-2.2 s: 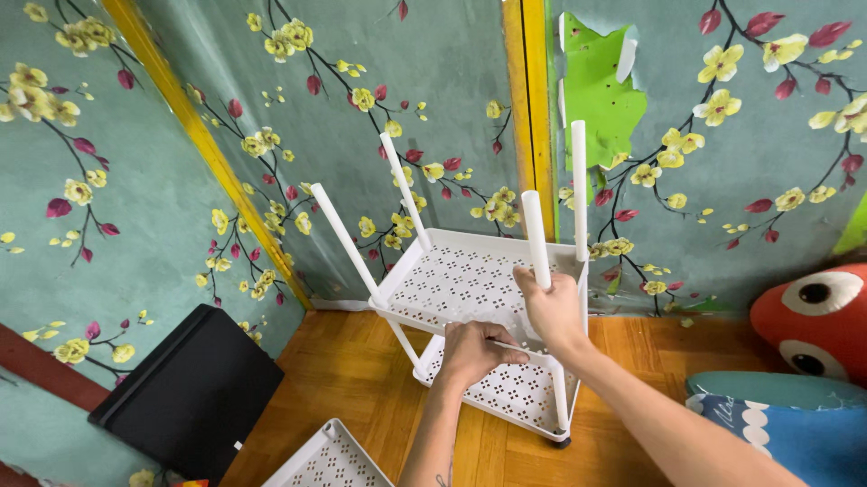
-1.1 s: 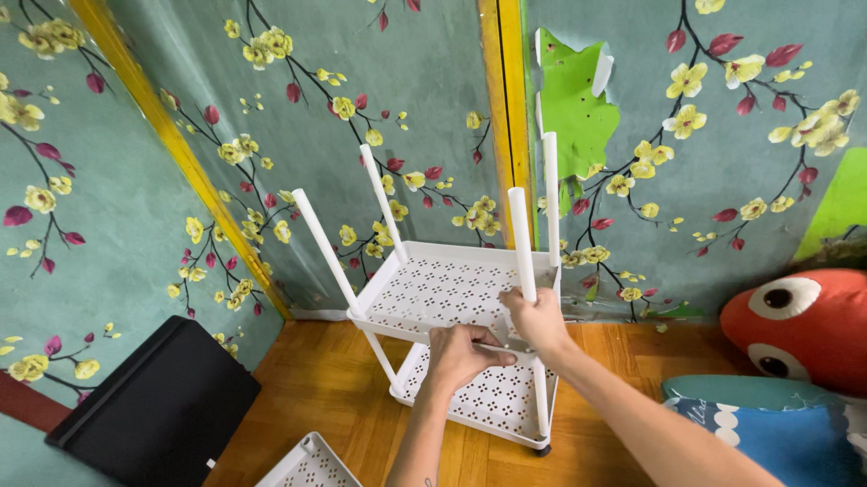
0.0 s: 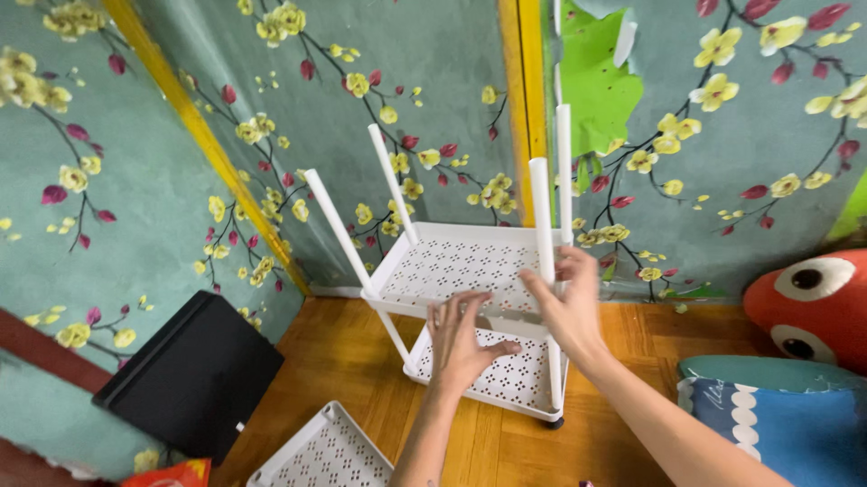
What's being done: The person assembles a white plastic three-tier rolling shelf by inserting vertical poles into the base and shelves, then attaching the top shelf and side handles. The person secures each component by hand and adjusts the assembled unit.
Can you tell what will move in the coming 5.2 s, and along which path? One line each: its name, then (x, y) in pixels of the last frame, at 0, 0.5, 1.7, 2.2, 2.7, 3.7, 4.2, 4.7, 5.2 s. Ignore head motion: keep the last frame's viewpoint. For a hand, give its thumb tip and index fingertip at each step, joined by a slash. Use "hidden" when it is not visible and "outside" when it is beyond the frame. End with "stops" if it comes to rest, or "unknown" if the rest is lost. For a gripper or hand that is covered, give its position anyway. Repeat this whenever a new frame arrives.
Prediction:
white plastic rolling shelf frame: (471, 295) (471, 295) (471, 295) (471, 295) (482, 287) (504, 288) (512, 285) (509, 283) (517, 291)
white perforated shelf tray: (328, 457) (328, 457) (371, 339) (407, 131) (461, 99) (507, 111) (515, 105) (509, 118) (500, 130)
left hand: (521, 350)/(488, 295) outside/(357, 484) (437, 295)/(425, 290) (234, 198)/(203, 179) (298, 184)/(300, 165) (355, 214)/(350, 199) (367, 218)/(342, 172) (366, 199)/(340, 174) (347, 206)/(326, 186)
right hand: (527, 275)/(561, 253) (451, 441)/(443, 406) (452, 361)/(464, 316) (525, 145)/(528, 147) (585, 86)/(582, 61) (638, 80)/(613, 93) (642, 90)/(620, 79) (636, 88)/(617, 84) (619, 107)/(607, 90)

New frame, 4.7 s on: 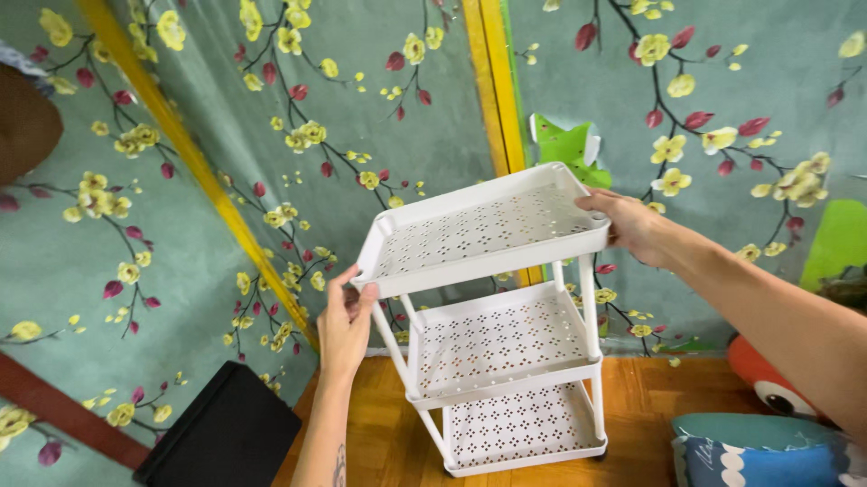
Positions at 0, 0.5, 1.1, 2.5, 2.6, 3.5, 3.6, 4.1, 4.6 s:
white plastic rolling shelf frame: (499, 354) (504, 362) (501, 366) (499, 400) (485, 400) (475, 406) (476, 406) (459, 413) (464, 419)
white perforated shelf tray: (481, 233) (472, 242) (472, 246) (431, 275) (419, 278) (409, 279) (412, 280) (416, 281) (416, 291)
left hand: (376, 290)/(355, 269) (360, 296)/(344, 279) (363, 298)/(347, 281) (509, 334)/(499, 330) (475, 343)/(465, 336) (435, 355)/(447, 297) (434, 358)/(448, 298) (422, 325)/(412, 334) (337, 311)/(327, 308)
right hand: (582, 201)/(572, 193) (569, 216)/(563, 198) (569, 222)/(564, 203) (570, 245)/(547, 245) (548, 251)/(519, 265) (501, 256)/(499, 292) (500, 256)/(497, 285) (504, 285)/(504, 267) (439, 390)/(435, 335)

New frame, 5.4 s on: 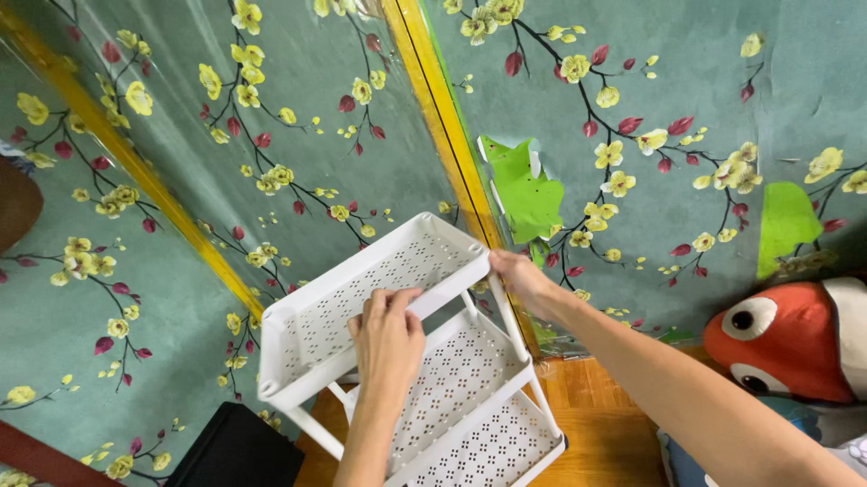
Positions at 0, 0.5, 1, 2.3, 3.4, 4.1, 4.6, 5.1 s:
white plastic rolling shelf frame: (454, 392) (448, 398) (441, 405) (451, 407) (435, 398) (447, 387) stops
white perforated shelf tray: (373, 300) (354, 305) (349, 307) (352, 305) (385, 274) stops
left hand: (410, 314)/(416, 293) (437, 304)/(435, 293) (432, 313)/(429, 304) (445, 290)/(449, 268) (375, 329)/(383, 313) stops
right hand: (491, 255)/(474, 263) (479, 297)/(462, 302) (468, 308)/(453, 314) (465, 313)/(467, 275) (415, 342)/(389, 316) (493, 279)/(472, 250) (483, 244)/(477, 239) (485, 239)/(475, 234)

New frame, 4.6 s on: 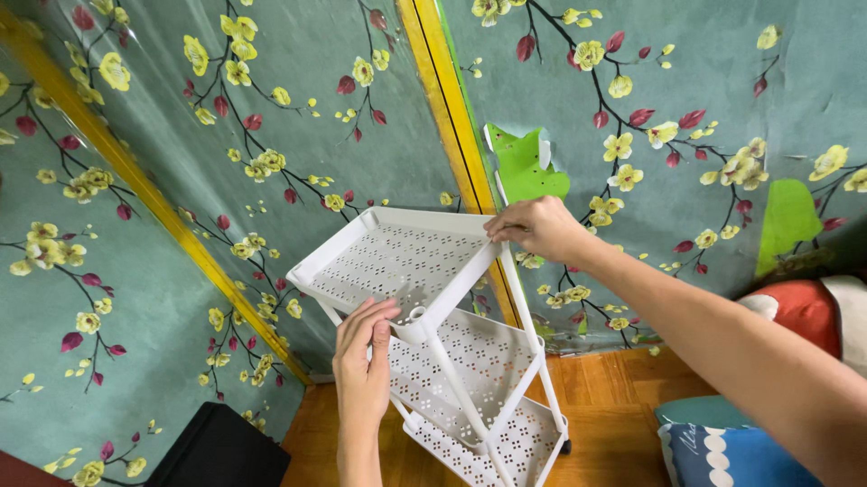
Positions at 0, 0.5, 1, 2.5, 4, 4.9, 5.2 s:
white plastic rolling shelf frame: (461, 379) (460, 380) (465, 387) (473, 375) (450, 394) (444, 380) (449, 389)
left hand: (386, 319)/(396, 310) (383, 320)/(392, 310) (415, 313)/(412, 305) (435, 293)/(424, 291) (385, 332)/(377, 327) (339, 317)/(344, 308) (346, 318)/(349, 311)
right hand: (497, 236)/(491, 231) (499, 231)/(488, 226) (456, 311)/(444, 293) (462, 309)/(454, 289) (440, 313)/(426, 289) (474, 285)/(469, 274) (438, 306)/(424, 283)

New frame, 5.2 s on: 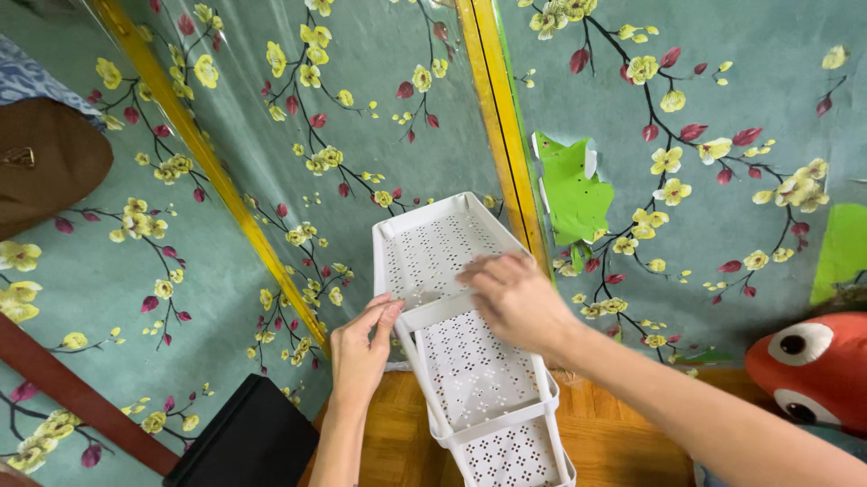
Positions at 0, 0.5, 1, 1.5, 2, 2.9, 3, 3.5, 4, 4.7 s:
white plastic rolling shelf frame: (485, 381) (496, 379) (504, 370) (521, 393) (523, 379) (513, 364) (513, 364) (517, 365) (516, 364) (516, 385)
white perforated shelf tray: (444, 257) (459, 251) (463, 252) (486, 251) (469, 259) (471, 246) (471, 245) (473, 249) (469, 246) (482, 250)
left hand: (393, 308)/(395, 302) (417, 307)/(421, 296) (405, 297)/(398, 262) (429, 306)/(446, 292) (430, 309)/(435, 306) (394, 301)/(376, 288) (396, 302)/(376, 290) (403, 310)/(390, 304) (464, 307)/(444, 287) (409, 319)/(406, 288)
right hand: (479, 302)/(466, 279) (474, 301)/(471, 275) (525, 277)/(517, 264) (481, 323)/(456, 307) (562, 249)/(559, 245) (584, 241)/(566, 229) (584, 234)/(567, 227) (555, 253)/(562, 221) (506, 306)/(493, 268) (529, 324)/(499, 301)

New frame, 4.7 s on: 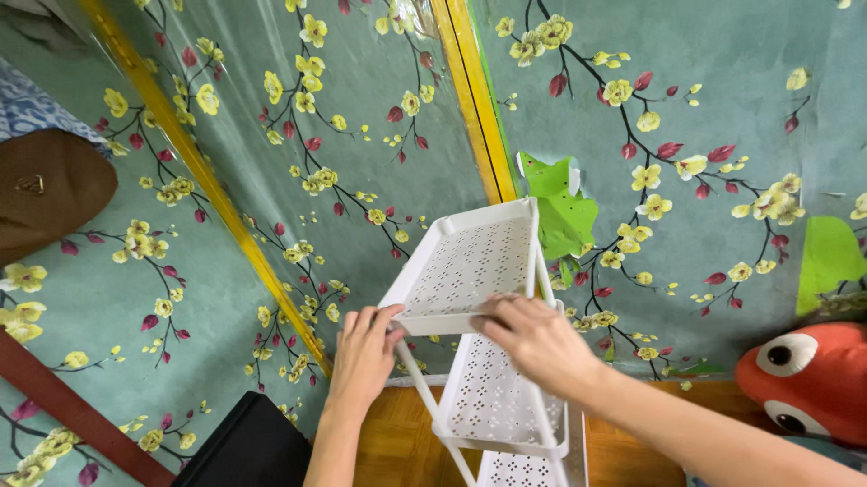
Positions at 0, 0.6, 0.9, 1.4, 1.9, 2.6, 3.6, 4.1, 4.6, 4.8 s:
white plastic rolling shelf frame: (501, 399) (590, 430) (533, 405) (508, 377) (505, 387) (490, 410) (487, 374) (498, 360) (511, 360) (506, 348)
white perforated shelf tray: (467, 268) (536, 266) (498, 277) (468, 268) (466, 277) (454, 286) (454, 266) (461, 254) (480, 252) (480, 249)
left hand: (399, 335)/(396, 305) (490, 341)/(485, 291) (447, 325)/(457, 308) (394, 330)/(390, 312) (413, 345)/(413, 320) (384, 326)/(386, 323) (387, 302)/(390, 285) (371, 291)/(375, 285) (418, 307)/(412, 281) (418, 319)/(390, 271)
right hand: (512, 338)/(484, 317) (496, 341)/(494, 306) (513, 343)/(501, 324) (570, 265)/(559, 249) (466, 320)/(471, 317) (490, 355)/(474, 336) (517, 304)/(486, 288) (541, 279)/(516, 270) (585, 263)/(569, 233) (565, 281)/(562, 234)

